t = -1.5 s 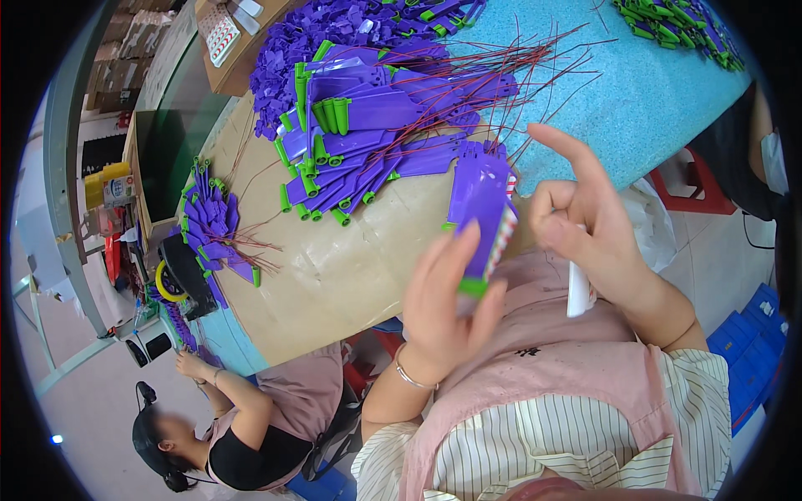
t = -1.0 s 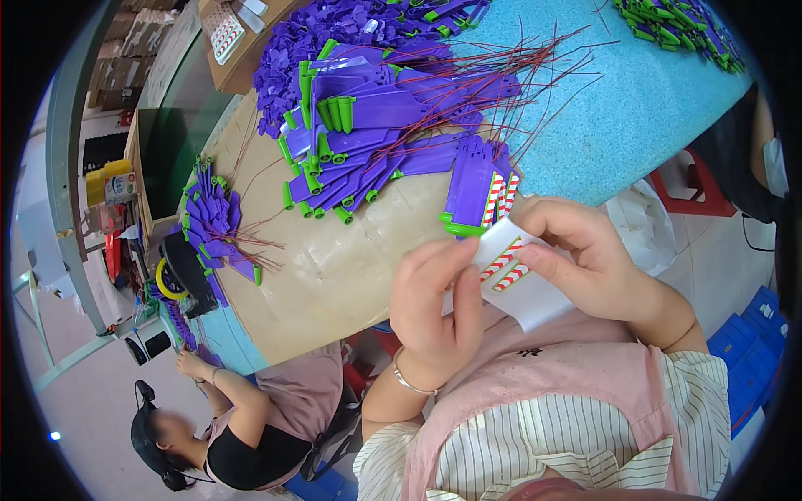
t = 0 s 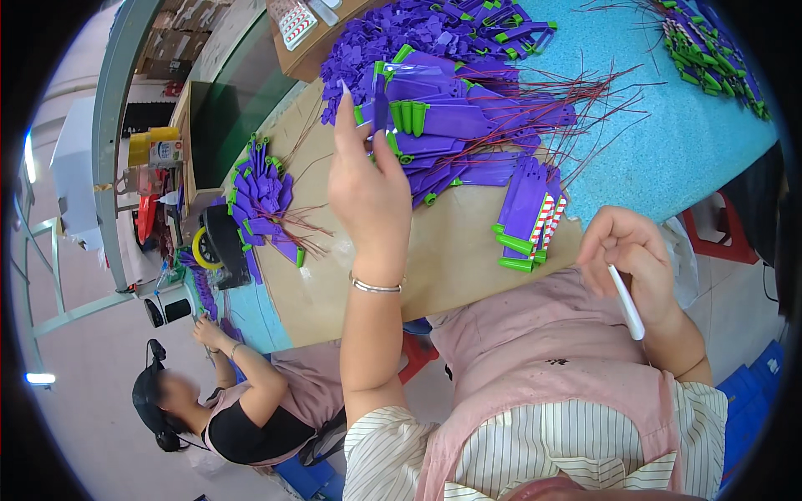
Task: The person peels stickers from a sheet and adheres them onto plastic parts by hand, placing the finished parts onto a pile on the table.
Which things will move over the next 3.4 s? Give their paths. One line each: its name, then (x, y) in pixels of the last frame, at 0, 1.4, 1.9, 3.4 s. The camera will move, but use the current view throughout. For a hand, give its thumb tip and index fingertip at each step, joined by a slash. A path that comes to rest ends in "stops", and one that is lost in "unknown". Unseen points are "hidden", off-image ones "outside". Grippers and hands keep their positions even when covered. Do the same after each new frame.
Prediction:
purple plastic wing with green tip: hidden (563, 265) (556, 276) (511, 199)
white sticker sheet: (625, 302) (605, 325) (588, 340) (569, 286)
red and white striped sticker: (345, 89) (542, 269) (517, 291) (521, 213)
left hand: (383, 138)/(345, 101) (532, 268)/(525, 254) (544, 278)/(533, 233) (547, 291)/(544, 273)
right hand: (607, 254)/(588, 256) (574, 258)/(561, 268) (562, 298)/(542, 290) (568, 270)/(562, 255)

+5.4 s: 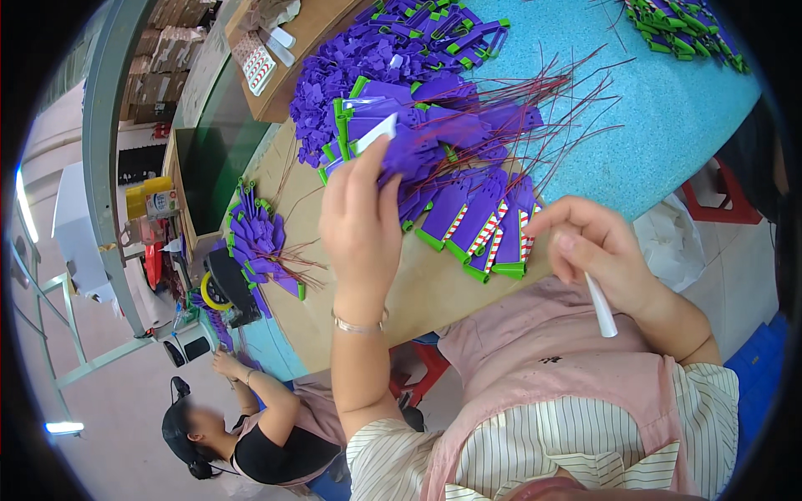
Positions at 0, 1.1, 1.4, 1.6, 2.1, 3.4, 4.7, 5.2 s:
purple plastic wing with green tip: (409, 153) (520, 282) (525, 284) (525, 286) (530, 288) (514, 234) hidden hidden
bunch of stickered purple wings: (491, 225) (491, 225) (491, 225) (491, 225) (491, 225) (495, 231) (596, 174) (596, 174)
white sticker sheet: (600, 304) (579, 334) (582, 337) (582, 340) (568, 349) (582, 327) hidden hidden
red and white striped sticker: (376, 133) (491, 290) (496, 298) (496, 299) (495, 294) (527, 233) hidden hidden
left hand: (393, 181)/(381, 140) (479, 277)/(473, 270) (486, 290)/(476, 279) (487, 295)/(477, 281) (505, 307)/(490, 277) (504, 282)/(465, 235) (513, 267)/(524, 251) (275, 102)/(259, 91)
right hand: (556, 237)/(536, 246) (533, 271)/(547, 293) (536, 273)/(552, 297) (536, 277)/(553, 298) (544, 298)/(533, 303) (551, 275)/(548, 220) (652, 217)/(648, 217) (532, 311)/(527, 309)

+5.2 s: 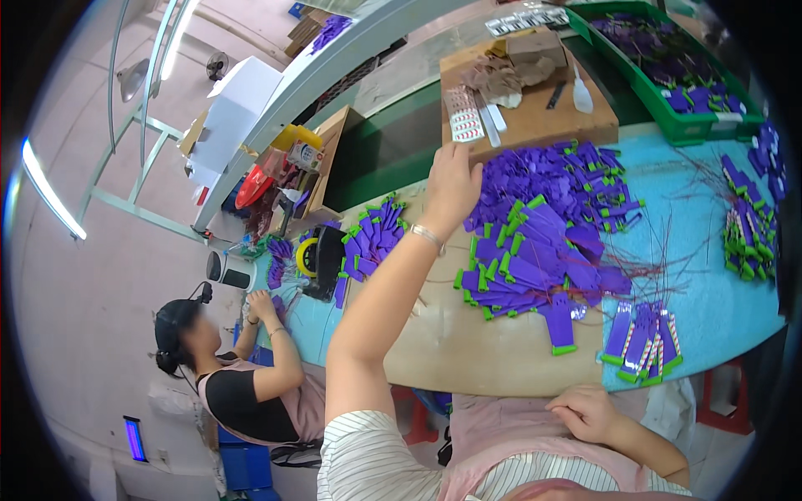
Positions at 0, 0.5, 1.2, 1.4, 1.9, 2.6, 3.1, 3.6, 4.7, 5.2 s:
purple plastic wing with green tip: (560, 324) (560, 324) (560, 324) (560, 324) (560, 324) (560, 324) (560, 324) (560, 324) hidden (593, 395)
white sticker sheet: (465, 123) (466, 118) (466, 118) (459, 123) (588, 363) (581, 405) (591, 410) (619, 423) hidden (599, 431)
red and white striped sticker: hidden hidden hidden hidden (600, 334) (584, 398) (594, 392) (530, 279) (580, 392) (583, 383)
left hand: (476, 167)/(471, 150) (478, 140)/(472, 138) (473, 136)/(467, 139) (448, 117)/(447, 113) (555, 444)/(565, 430) (571, 401)/(574, 395) (580, 391)/(590, 385) (565, 331)/(535, 287) (576, 385)/(574, 376) (577, 392)/(580, 364)
right hand: (557, 413)/(554, 411) (562, 399)/(560, 397) (562, 400)/(559, 397) (562, 399)/(557, 395) (606, 348)/(603, 335) (590, 400)/(589, 391) (596, 399)/(595, 400) (633, 388)/(628, 387) unknown

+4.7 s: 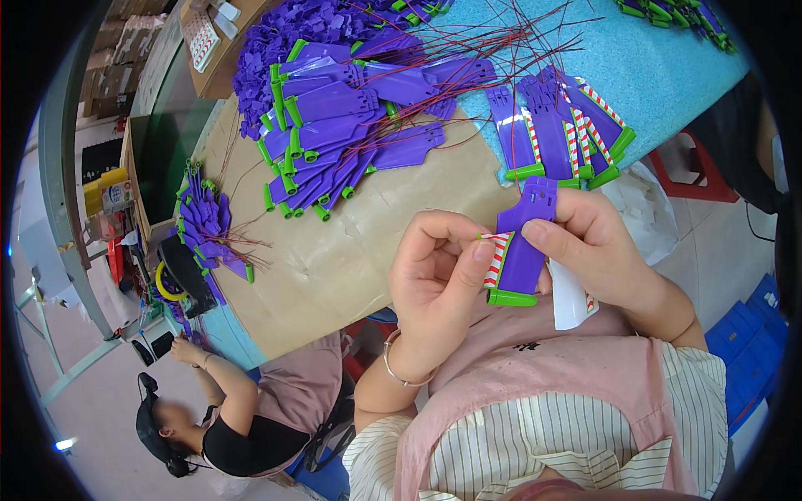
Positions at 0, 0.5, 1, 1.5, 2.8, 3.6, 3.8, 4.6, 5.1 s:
purple plastic wing with green tip: hidden (525, 240) (504, 235) (525, 223) (487, 141) stops
purple plastic wing with green tip: hidden hidden hidden hidden hidden (447, 220) (484, 226) (503, 233) (509, 222)
white sticker sheet: hidden (565, 296) (570, 298) (565, 292) (511, 252) (550, 289) (555, 282) (570, 297) (564, 297)
red and white striped sticker: (495, 257) (493, 237) (509, 245) (526, 253) (505, 150) stops
red and white striped sticker: hidden hidden hidden hidden (482, 240) (438, 225) (426, 221) (474, 243) (475, 227)
left hand: (483, 245)/(472, 233) (495, 251)/(472, 210) (476, 254)/(463, 241) (503, 269)/(501, 233) (483, 268)/(487, 254) (418, 258)/(384, 216) (422, 238)/(418, 219) (466, 249)/(452, 223) (471, 258)/(463, 230)

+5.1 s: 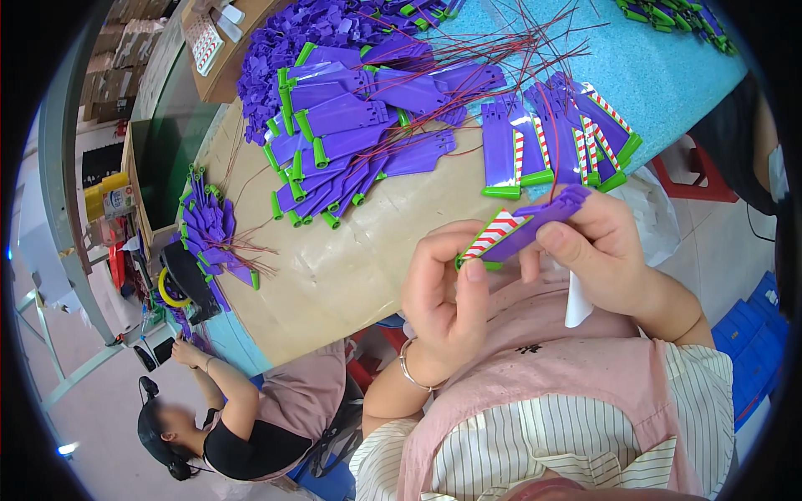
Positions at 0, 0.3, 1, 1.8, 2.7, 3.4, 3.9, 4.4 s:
purple plastic wing with green tip: (526, 229) (500, 252) (515, 148) stops
purple plastic wing with green tip: hidden hidden hidden hidden (412, 170) (519, 247) (520, 243) (527, 242)
white sticker sheet: (578, 302) (579, 305) (598, 266) (536, 271) (565, 293) (570, 295) (571, 294) (563, 300)
red and white striped sticker: (494, 234) (512, 204) (535, 163) stops
red and white striped sticker: hidden hidden hidden (522, 243) (338, 174) (491, 252) stops
left hand: (486, 264)/(478, 237) (503, 267)/(477, 238) (528, 223)/(516, 171) (512, 252)/(505, 238) (380, 215)/(349, 184) (476, 247)/(464, 231) (478, 252)/(465, 236) (496, 266)/(482, 231)
right hand: (541, 237)/(518, 228) (532, 256)/(523, 230) (579, 189)/(577, 118) (532, 245)/(530, 239) (529, 224)/(509, 226) (525, 232)/(528, 257) (526, 231)/(524, 252) (541, 255)/(517, 246)

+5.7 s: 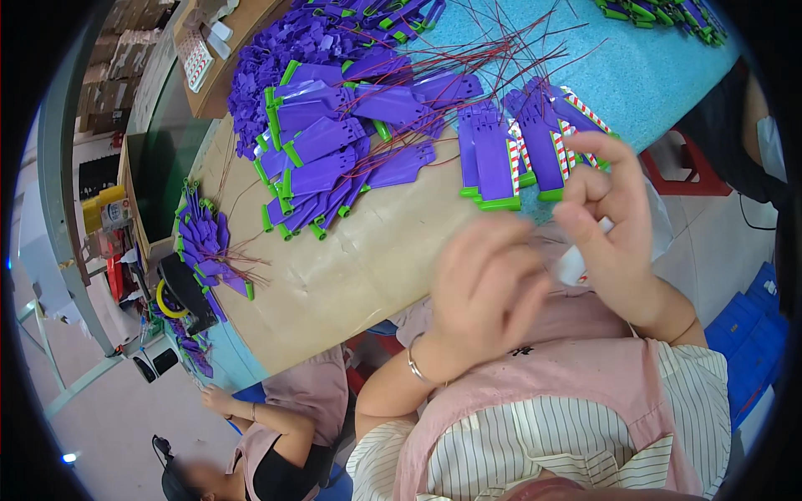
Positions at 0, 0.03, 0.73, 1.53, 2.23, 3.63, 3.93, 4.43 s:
purple plastic wing with green tip: hidden hidden hidden (332, 198) (496, 260) (487, 248) (513, 222) (509, 151)
white sticker sheet: (576, 263) (573, 268) (511, 277) (548, 319) (560, 313) (543, 309) (568, 280) (536, 270)
red and white striped sticker: hidden hidden (488, 258) (298, 194) (467, 267) (518, 264) (527, 240) (528, 149)
left hand: (533, 264)/(528, 235) (540, 279)/(538, 256) (486, 262)/(478, 254) (335, 228)/(299, 207) (452, 263)/(443, 248) (489, 282)/(471, 249) (509, 279)/(488, 227) (512, 287)/(496, 260)
right hand: (561, 208)/(568, 142) (557, 217)/(562, 153) (515, 261)/(512, 255) (503, 259)/(479, 251) (504, 247)/(507, 268) (516, 278)/(515, 247) (565, 208)/(547, 132) (532, 249)/(529, 218)

